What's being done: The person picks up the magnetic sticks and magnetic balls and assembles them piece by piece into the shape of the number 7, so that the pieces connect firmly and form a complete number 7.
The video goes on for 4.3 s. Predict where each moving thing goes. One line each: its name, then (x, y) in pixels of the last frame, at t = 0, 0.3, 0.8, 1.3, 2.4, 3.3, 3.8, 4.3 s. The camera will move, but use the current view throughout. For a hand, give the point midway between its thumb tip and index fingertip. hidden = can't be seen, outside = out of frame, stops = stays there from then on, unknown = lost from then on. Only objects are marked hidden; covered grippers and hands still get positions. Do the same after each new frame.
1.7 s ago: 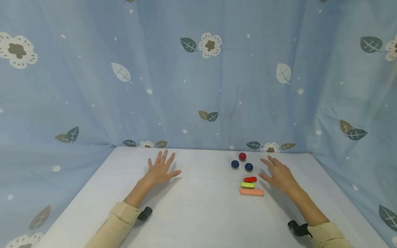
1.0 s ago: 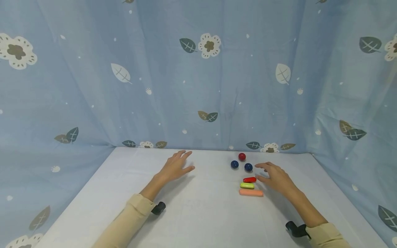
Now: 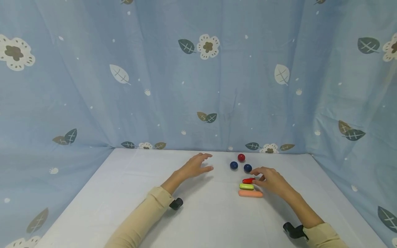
blue magnetic ball: (234, 165) (234, 165) (234, 165) (234, 165) (233, 165) (233, 165) (228, 165) (222, 164)
left hand: (211, 163) (216, 164) (222, 166) (229, 166) (235, 166) (236, 166) (231, 167) (225, 165)

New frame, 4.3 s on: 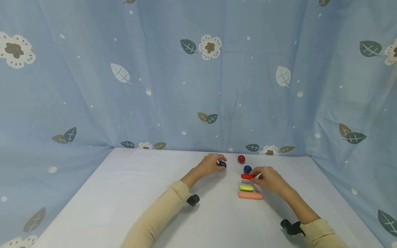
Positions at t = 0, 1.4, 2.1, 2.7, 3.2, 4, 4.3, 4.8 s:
blue magnetic ball: (223, 165) (206, 171) (203, 175) stops
red magnetic stick: (247, 176) (237, 175) (231, 176) (224, 176) (220, 177) (215, 178) (213, 178) (211, 177)
left hand: (225, 166) (207, 173) (202, 177) stops
right hand: (251, 181) (240, 179) (233, 180) (226, 180) (222, 180) (217, 181) (215, 181) (213, 180)

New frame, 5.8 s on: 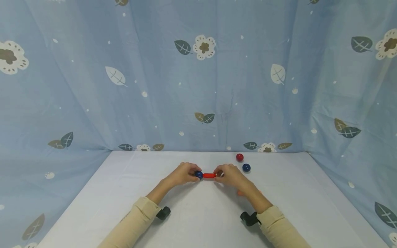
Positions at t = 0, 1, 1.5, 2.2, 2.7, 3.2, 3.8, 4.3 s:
right hand: (213, 179) (225, 174) (233, 172) (241, 168) stops

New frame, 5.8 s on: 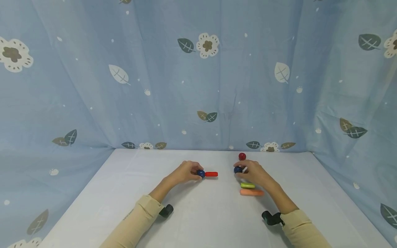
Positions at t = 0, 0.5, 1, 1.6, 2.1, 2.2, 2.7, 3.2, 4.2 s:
blue magnetic ball: (238, 170) (234, 171) (229, 173) (225, 175) (224, 175) stops
right hand: (235, 172) (230, 173) (225, 176) (221, 179) (220, 179) (220, 179) (218, 179) (218, 178) (224, 179)

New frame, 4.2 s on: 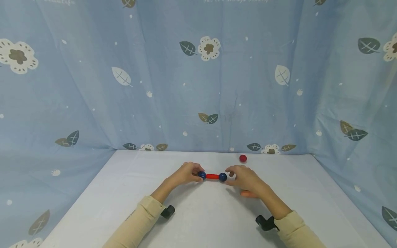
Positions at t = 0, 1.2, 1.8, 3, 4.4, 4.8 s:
right hand: (225, 181) (241, 192) (245, 195) (249, 199) (249, 198) (246, 198)

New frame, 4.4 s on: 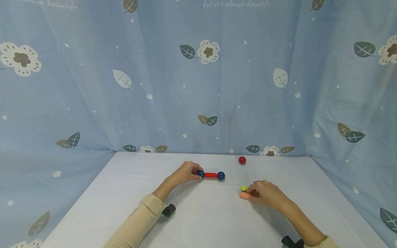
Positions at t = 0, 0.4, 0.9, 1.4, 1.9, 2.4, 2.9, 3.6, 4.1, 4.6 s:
long peach magnetic stick: (247, 196) (245, 196) (241, 197) (237, 197) (234, 197) (233, 197) (233, 196) (231, 194) (229, 192) (227, 191)
right hand: (248, 199) (245, 200) (238, 200) (232, 199) (230, 198) (228, 194) (228, 193) (228, 193) (226, 191) (225, 191)

